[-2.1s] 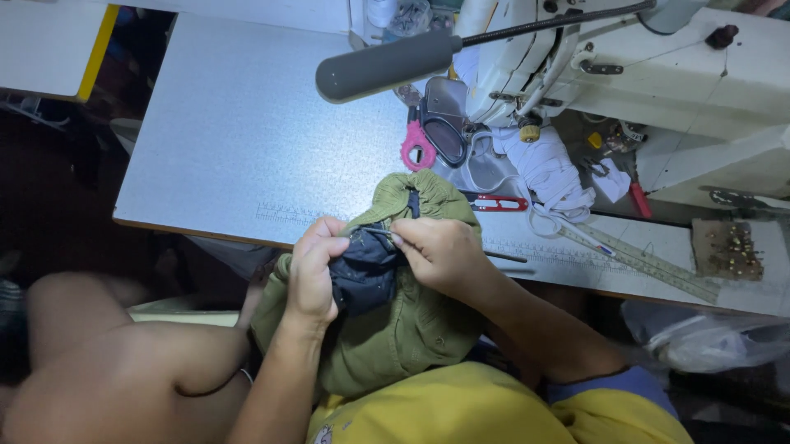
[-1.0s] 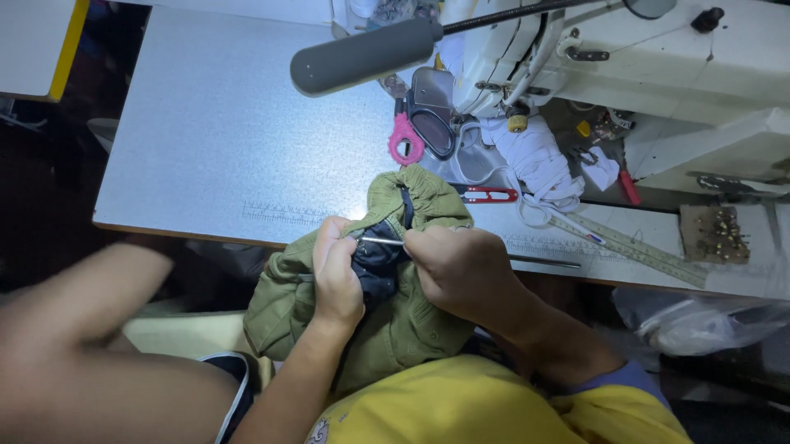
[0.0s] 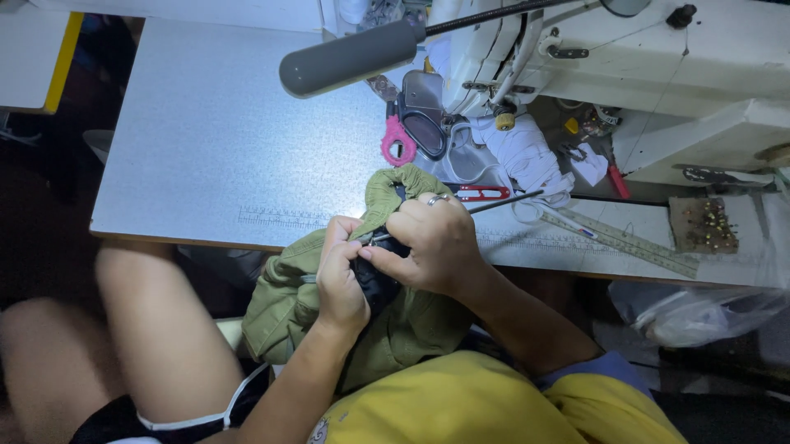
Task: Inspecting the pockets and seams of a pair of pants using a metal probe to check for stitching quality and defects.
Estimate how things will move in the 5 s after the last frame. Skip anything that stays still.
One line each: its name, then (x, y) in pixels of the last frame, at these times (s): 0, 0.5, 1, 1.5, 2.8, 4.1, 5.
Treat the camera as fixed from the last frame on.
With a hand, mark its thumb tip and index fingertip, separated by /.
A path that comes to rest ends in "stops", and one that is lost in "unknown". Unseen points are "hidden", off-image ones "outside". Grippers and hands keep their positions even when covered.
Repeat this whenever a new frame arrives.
olive green pants with dark lining: (367, 291) (363, 291) (364, 292) (369, 289) (379, 283) (376, 279) (385, 275)
long thin metal probe: (454, 216) (448, 235) (445, 253) (457, 244) (534, 219) stops
small metal safety pin: hidden hidden (383, 290) (399, 288) (420, 223) (450, 227) (401, 255)
left hand: (363, 243)/(378, 246) (370, 201)/(366, 197) (357, 179)/(356, 168) (323, 166)/(325, 165) (338, 228)/(348, 221) (333, 228)/(342, 231) (421, 302)/(409, 261)
right hand: (365, 251)/(408, 246) (370, 288)/(410, 273) (385, 320)/(419, 298) (404, 276)/(432, 275) (463, 209)/(467, 207) (431, 213)/(432, 216) (410, 284)/(394, 286)

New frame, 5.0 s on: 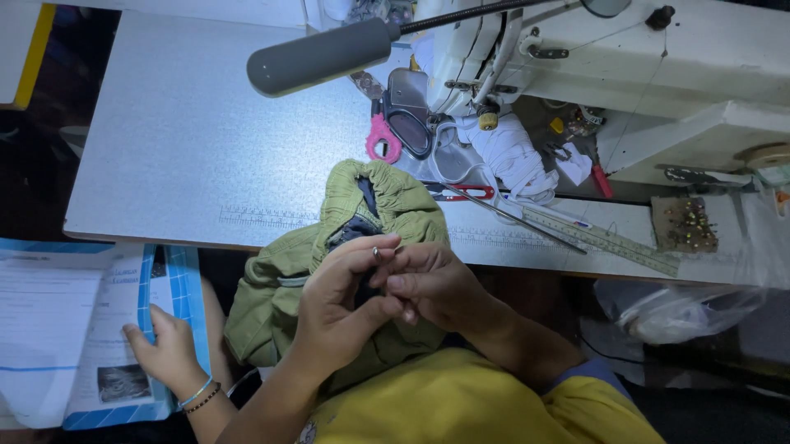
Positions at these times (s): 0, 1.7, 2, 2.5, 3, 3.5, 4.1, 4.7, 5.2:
small metal safety pin: (379, 252) (471, 216) (463, 223) stops
left hand: (399, 298)/(387, 257) (296, 269)/(287, 242) (336, 238)/(330, 224) (330, 235)/(336, 247) (330, 245)/(336, 245) (332, 241)/(341, 245) (342, 248)/(347, 253) (332, 244)/(338, 248) (362, 259)/(346, 255)
right hand: (390, 281)/(375, 283) (480, 221)/(480, 205) (389, 250)/(383, 230) (361, 257)/(353, 246) (357, 260)/(351, 251) (368, 246)/(355, 233) (367, 252)/(357, 252) (367, 266)/(350, 258) (372, 243)/(363, 223)

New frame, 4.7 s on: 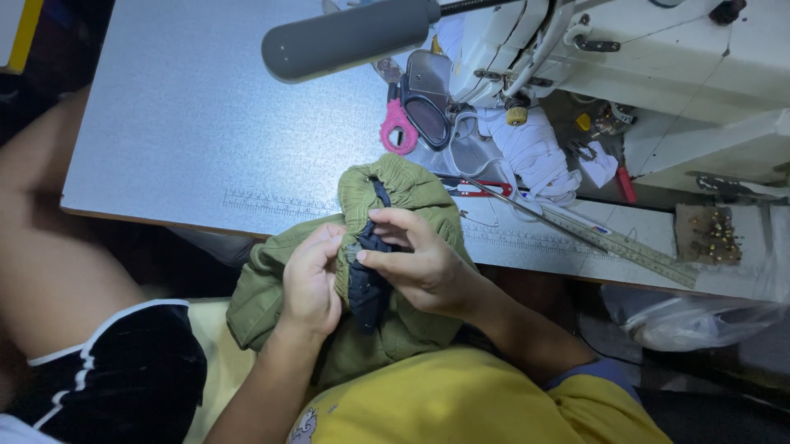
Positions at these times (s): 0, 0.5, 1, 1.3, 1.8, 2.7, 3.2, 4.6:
left hand: (340, 235)/(345, 239) (371, 253)/(355, 248) (357, 234)/(347, 248) (325, 218)/(334, 230) (348, 238)/(344, 248) (336, 239)/(339, 249) (330, 240)/(334, 253) (355, 258)/(337, 218)
right hand: (377, 262)/(360, 253) (383, 237)/(375, 217) (372, 245)/(375, 196) (389, 240)/(368, 198) (370, 228)/(360, 201) (375, 255)/(365, 259) (402, 250)/(393, 236) (506, 202)/(513, 194)

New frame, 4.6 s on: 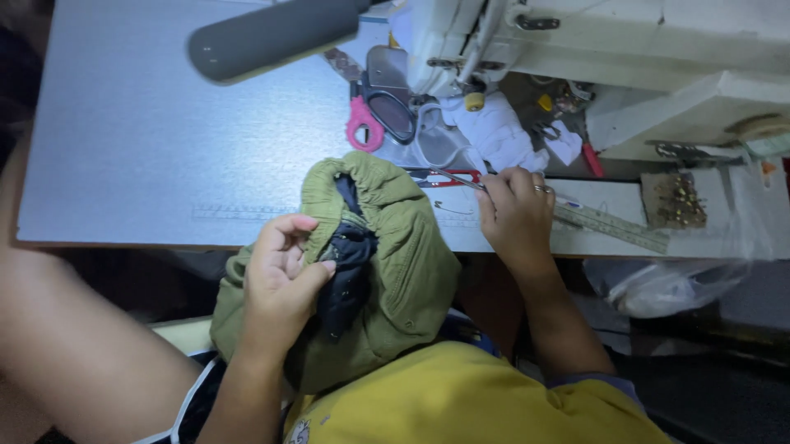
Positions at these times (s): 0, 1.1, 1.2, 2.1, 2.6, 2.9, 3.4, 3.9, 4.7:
long thin metal probe: (506, 197) (435, 255) (442, 255) (455, 269) (445, 275) (461, 272) (463, 269) (461, 277) (465, 278)
left hand: (333, 263)/(310, 224) (314, 250)/(315, 251) (315, 247)/(319, 251) (324, 248)/(323, 263) (317, 243)/(317, 250) (322, 241)/(322, 250) (337, 248)/(322, 260) (323, 251)/(325, 258) (315, 247)/(329, 242)
right hand: (479, 191)/(485, 183) (419, 262)/(379, 243) (414, 261)/(377, 245) (423, 271)/(394, 247) (411, 271)/(375, 248) (433, 266)/(392, 238) (412, 263)/(388, 241) (416, 273)/(389, 254) (424, 267)/(384, 251)

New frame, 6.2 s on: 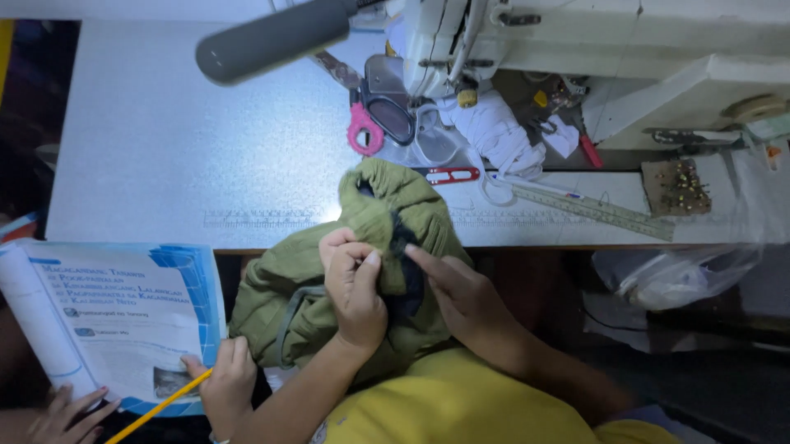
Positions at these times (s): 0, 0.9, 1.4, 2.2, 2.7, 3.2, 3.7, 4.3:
long thin metal probe: hidden (477, 183) (421, 224) (354, 196) (344, 184) (345, 185) (345, 186) (457, 260)
left hand: (374, 252)/(374, 258) (371, 240)/(369, 242) (351, 267)/(350, 253) (353, 240)/(333, 235) (322, 226)/(324, 231) (330, 230)/(324, 245) (324, 229)/(317, 240) (330, 236)/(329, 248)
right hand: (437, 273)/(412, 239) (419, 212)/(427, 228) (401, 233)/(409, 237) (362, 241)/(361, 219) (355, 220)/(350, 202) (351, 217)/(342, 196) (356, 215)/(347, 201) (420, 261)/(384, 230)

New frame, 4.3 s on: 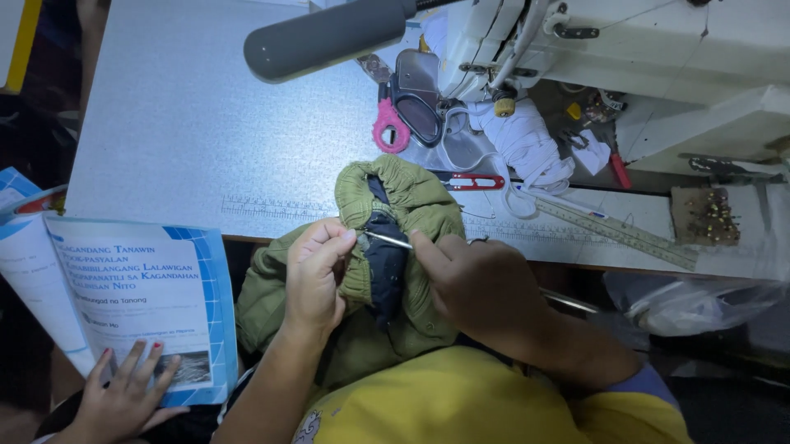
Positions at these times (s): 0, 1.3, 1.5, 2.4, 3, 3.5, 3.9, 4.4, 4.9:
long thin metal probe: (479, 270) (465, 212) (470, 205) (442, 191) (499, 214) (495, 215) (477, 232) (450, 245) (464, 246)
left hand: (350, 231)/(348, 242) (353, 241)/(348, 257) (356, 242)/(350, 252) (350, 247)/(345, 256) (352, 245)/(347, 255) (348, 247)/(342, 253) (349, 242)/(340, 255) (344, 245)/(329, 247) (345, 262)/(334, 231)
right hand: (440, 267)/(407, 231) (391, 234)/(405, 228) (377, 237)/(400, 227) (368, 243)/(403, 234) (406, 242)/(434, 241) (383, 233)/(413, 250) (395, 263)/(404, 249) (394, 267)/(374, 263) (393, 268)/(387, 264)

